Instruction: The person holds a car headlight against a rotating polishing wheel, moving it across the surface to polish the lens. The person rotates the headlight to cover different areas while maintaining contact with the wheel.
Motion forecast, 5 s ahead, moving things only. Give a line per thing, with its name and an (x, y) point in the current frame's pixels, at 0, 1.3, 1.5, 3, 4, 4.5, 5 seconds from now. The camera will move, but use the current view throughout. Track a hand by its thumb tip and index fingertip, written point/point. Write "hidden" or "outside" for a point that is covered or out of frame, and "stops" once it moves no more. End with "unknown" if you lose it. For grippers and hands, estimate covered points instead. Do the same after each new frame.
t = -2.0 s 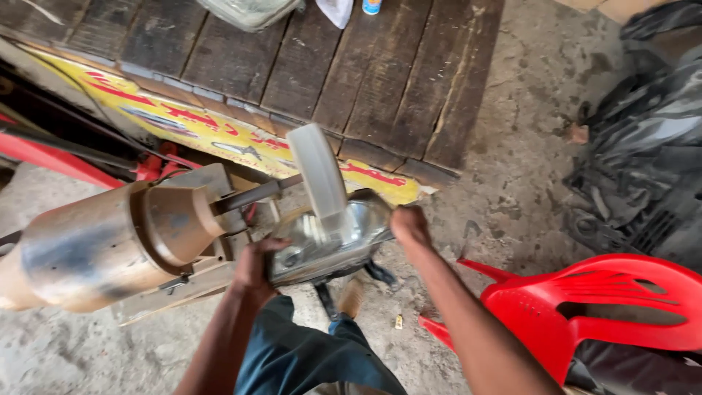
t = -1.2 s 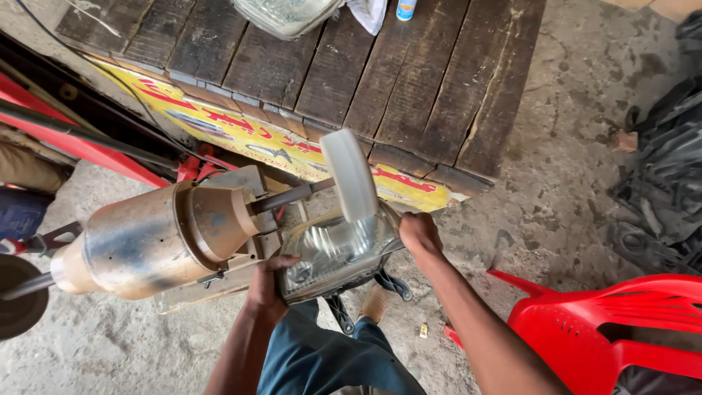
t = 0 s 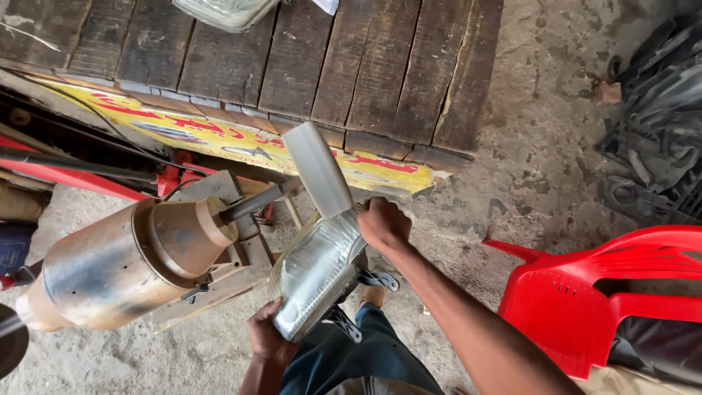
clear car headlight with black brackets: (318, 272) (352, 232) (333, 246) (382, 277) (337, 268) (320, 255) (302, 270)
left hand: (281, 300)/(295, 288) (307, 249)/(300, 227) (293, 269)/(291, 245) (310, 225)/(333, 246) (306, 269)/(305, 266) (273, 273)/(286, 266) (241, 283)/(258, 284)
right hand: (369, 215)/(366, 223) (420, 202)/(416, 213) (396, 197)/(390, 215) (369, 227)/(373, 232) (381, 212)/(402, 210) (367, 193)/(359, 214) (352, 214)/(341, 234)

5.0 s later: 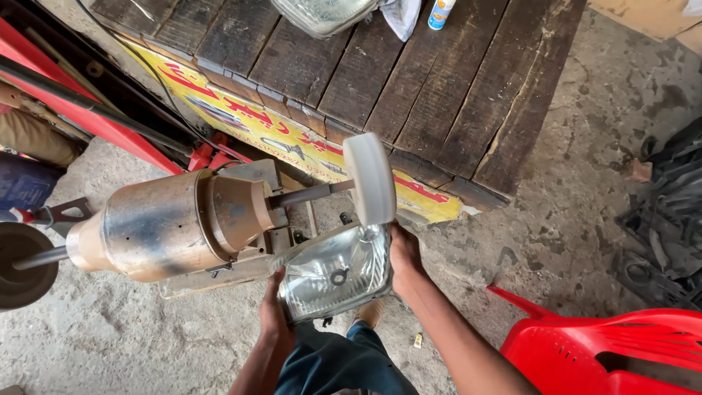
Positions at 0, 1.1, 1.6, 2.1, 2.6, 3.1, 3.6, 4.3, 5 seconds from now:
clear car headlight with black brackets: (336, 271) (331, 269) (339, 265) (343, 259) (384, 243) (353, 249) (398, 250) (381, 250) (347, 259)
left hand: (280, 269)/(288, 275) (279, 263)/(285, 286) (289, 257)/(300, 276) (291, 248)/(295, 275) (335, 221)/(327, 248) (307, 223)/(297, 255) (342, 210)/(334, 247) (320, 224)/(327, 256) (284, 248)/(308, 268)
right hand: (393, 228)/(379, 246) (384, 222)/(377, 238) (393, 215)/(383, 226) (398, 198)/(387, 210) (436, 205)/(426, 216) (411, 206)/(402, 217) (450, 222)/(442, 231) (451, 223)/(428, 233) (410, 219)/(395, 234)

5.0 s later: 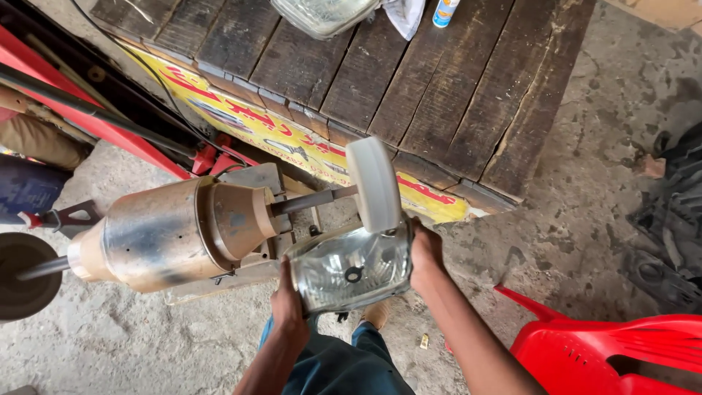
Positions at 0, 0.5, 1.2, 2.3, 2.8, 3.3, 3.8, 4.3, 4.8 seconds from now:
clear car headlight with black brackets: (351, 269) (350, 270) (377, 249) (361, 247) (375, 240) (382, 248) (346, 254) (385, 247) (360, 247)
left hand: (287, 258)/(312, 277) (287, 265)/(310, 281) (319, 217)/(316, 251) (323, 206)/(297, 240) (334, 198)/(311, 234) (334, 212)/(319, 231) (300, 228)/(291, 249) (334, 215)/(327, 237) (312, 222)/(298, 244)
right hand: (416, 227)/(400, 242) (410, 229)/(399, 240) (418, 212)/(411, 223) (404, 212)/(399, 222) (415, 207)/(410, 219) (420, 219)/(414, 230) (395, 216)/(393, 226) (425, 212)/(420, 221) (402, 207)/(399, 216)

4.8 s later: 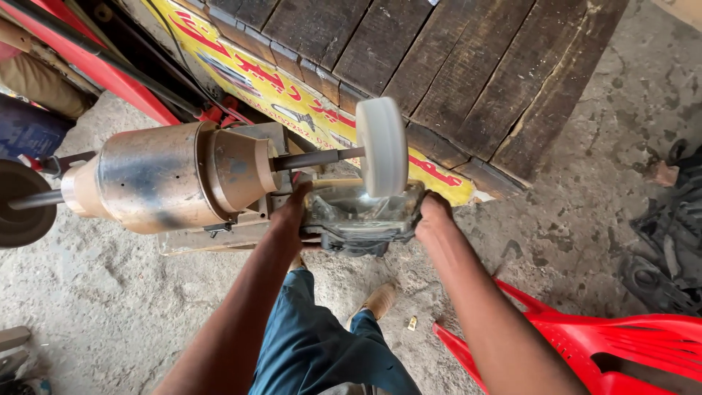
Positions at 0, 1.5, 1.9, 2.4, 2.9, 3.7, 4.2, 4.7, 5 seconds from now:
clear car headlight with black brackets: (362, 215) (349, 223) (344, 239) (355, 239) (343, 252) (338, 248) (343, 232) (351, 218) (345, 225)
left hand: (316, 183)/(300, 207) (294, 198)/(290, 230) (286, 230)/(287, 258) (296, 226)/(296, 255) (282, 243)/(293, 261) (279, 242)/(298, 262) (284, 222)/(292, 253) (296, 201)/(300, 236) (289, 215)/(293, 247)
right hand: (410, 178)/(405, 188) (397, 174)/(395, 185) (394, 180)/(392, 190) (407, 190)/(405, 199) (406, 205)/(392, 212) (391, 197)/(385, 205) (396, 178)/(390, 184) (407, 165)/(400, 171) (402, 173)/(395, 178)

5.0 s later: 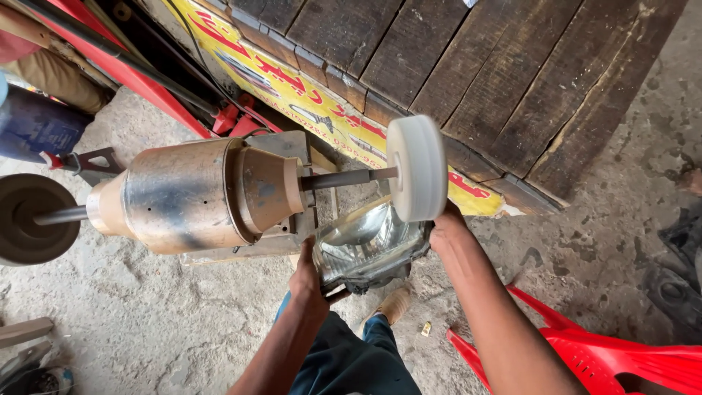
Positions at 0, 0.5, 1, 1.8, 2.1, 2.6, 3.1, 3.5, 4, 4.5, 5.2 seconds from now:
clear car headlight with black brackets: (370, 245) (390, 237) (371, 252) (362, 261) (378, 256) (373, 240) (369, 233) (388, 225) (392, 238) (369, 263) (370, 244)
left hand: (313, 236)/(314, 264) (333, 221)/(329, 250) (318, 233)/(318, 262) (301, 248)/(305, 268) (320, 242)/(330, 259) (318, 229)/(318, 261) (316, 219)/(319, 250) (333, 207)/(335, 239) (342, 209)/(334, 247) (311, 252)/(310, 268) (313, 233)/(320, 260)
right hand: (431, 190)/(422, 195) (455, 186)/(444, 190) (436, 209)/(424, 211) (425, 218)/(415, 223) (444, 211)/(431, 214) (420, 202)/(410, 206) (425, 205)/(418, 209) (435, 200)/(426, 205) (460, 197)/(450, 201) (434, 218)/(420, 221) (429, 197)/(422, 203)

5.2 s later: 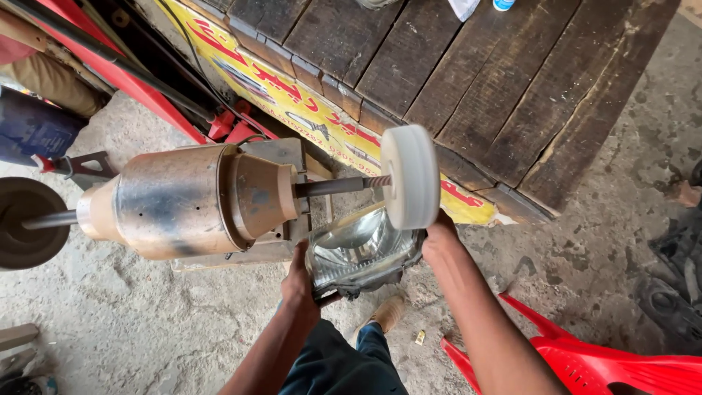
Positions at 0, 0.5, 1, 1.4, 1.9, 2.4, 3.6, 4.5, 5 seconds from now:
clear car headlight with black brackets: (364, 251) (376, 238) (412, 242) (389, 243) (434, 247) (375, 251) (427, 292) (414, 300) (417, 301)
left hand: (307, 239)/(314, 266) (328, 207)/(319, 236) (370, 200)/(355, 230) (340, 205)/(322, 235) (388, 203)/(367, 229) (320, 224)/(308, 251) (378, 231)/(382, 251) (403, 268)/(375, 252) (402, 272)/(364, 254)
right hand: (423, 205)/(416, 211) (443, 206)/(435, 214) (480, 218)/(470, 227) (459, 224)/(446, 229) (500, 227)/(484, 232) (447, 223)/(431, 224) (465, 302)/(470, 313) (439, 347)/(448, 350) (457, 266)/(450, 279)

